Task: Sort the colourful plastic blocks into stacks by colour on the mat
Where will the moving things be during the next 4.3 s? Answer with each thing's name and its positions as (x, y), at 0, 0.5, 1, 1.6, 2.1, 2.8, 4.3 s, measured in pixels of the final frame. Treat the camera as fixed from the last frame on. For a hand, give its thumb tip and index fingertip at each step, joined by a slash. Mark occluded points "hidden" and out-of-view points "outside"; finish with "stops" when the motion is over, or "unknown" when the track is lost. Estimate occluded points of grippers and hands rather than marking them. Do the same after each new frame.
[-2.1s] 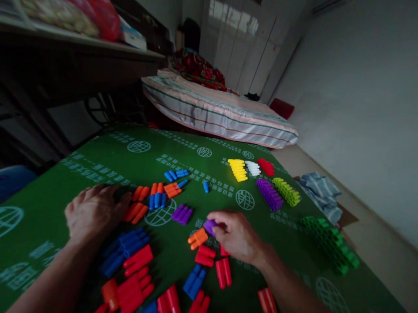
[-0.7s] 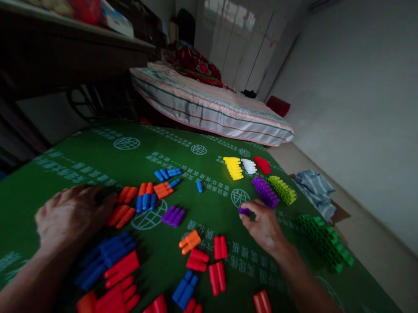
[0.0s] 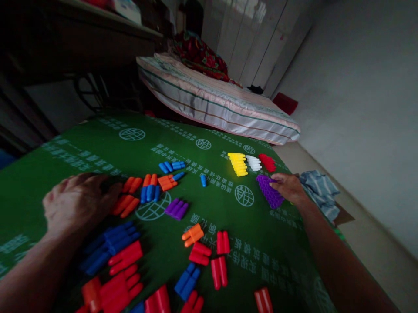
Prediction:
purple three-prong plastic block: (177, 209) (177, 209) (177, 209) (176, 210) (262, 192) (280, 191) hidden
right hand: (271, 184)/(268, 180) (270, 184)/(269, 179) (274, 175)/(274, 174) (179, 221)/(177, 214) (258, 197)/(257, 190) (278, 195)/(279, 188) (273, 265)/(267, 252)

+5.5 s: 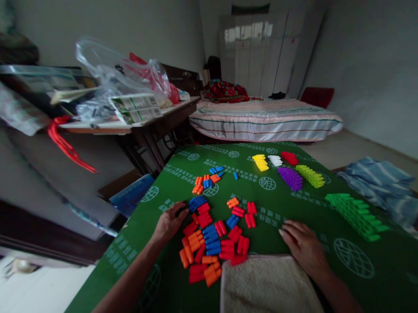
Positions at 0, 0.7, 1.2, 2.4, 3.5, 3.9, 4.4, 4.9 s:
left hand: (188, 209)/(187, 206) (191, 236)/(190, 226) (203, 272)/(197, 237) (214, 276)/(208, 246) (218, 276)/(210, 249) stops

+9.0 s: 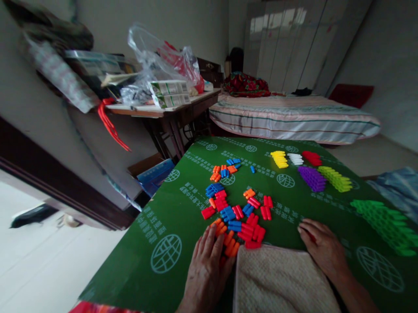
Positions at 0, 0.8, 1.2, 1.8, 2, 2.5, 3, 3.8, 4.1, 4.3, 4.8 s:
left hand: (228, 256)/(224, 235) (230, 253)/(224, 234) (231, 243)/(225, 225) (215, 228)/(214, 212) (204, 214)/(201, 203) (195, 186)/(190, 182) (200, 173)/(193, 173) stops
right hand: (301, 231)/(297, 227) (300, 230)/(298, 226) (301, 229)/(298, 226) (300, 226)/(295, 223) (299, 224)/(294, 222) (299, 224)/(293, 220) (293, 223)/(290, 216) (274, 200)/(271, 196) stops

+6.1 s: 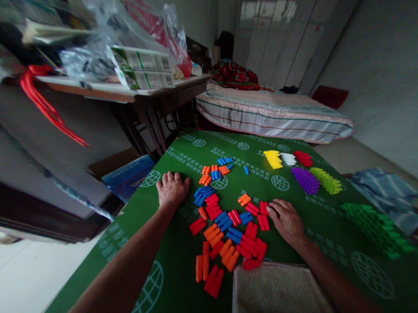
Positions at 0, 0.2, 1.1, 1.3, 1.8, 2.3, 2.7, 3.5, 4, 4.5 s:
red two-prong plastic block: (264, 209) (264, 209) (264, 209) (264, 209) (264, 209) (264, 209) (264, 209) (271, 193) stops
right hand: (269, 208)/(267, 206) (270, 208)/(267, 205) (270, 208)/(266, 205) (269, 208)/(267, 205) (270, 208)/(267, 205) (270, 208)/(267, 205) (275, 206)/(269, 202) (270, 193)/(268, 194) (274, 197)/(270, 192) (275, 215)/(269, 210)

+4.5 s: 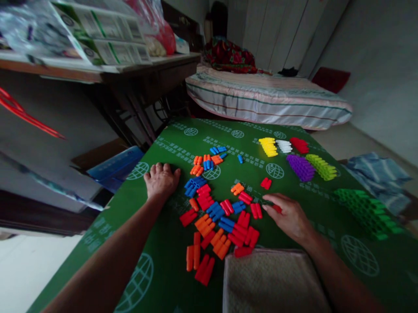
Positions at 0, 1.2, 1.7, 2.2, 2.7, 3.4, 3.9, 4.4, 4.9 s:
right hand: (266, 204)/(261, 200) (249, 229)/(240, 227) (263, 237)/(252, 230) (256, 242)/(248, 237) (254, 235)/(247, 229) (270, 209)/(265, 204) (259, 201)/(252, 196) (255, 235)/(247, 225) (255, 236)/(250, 232)

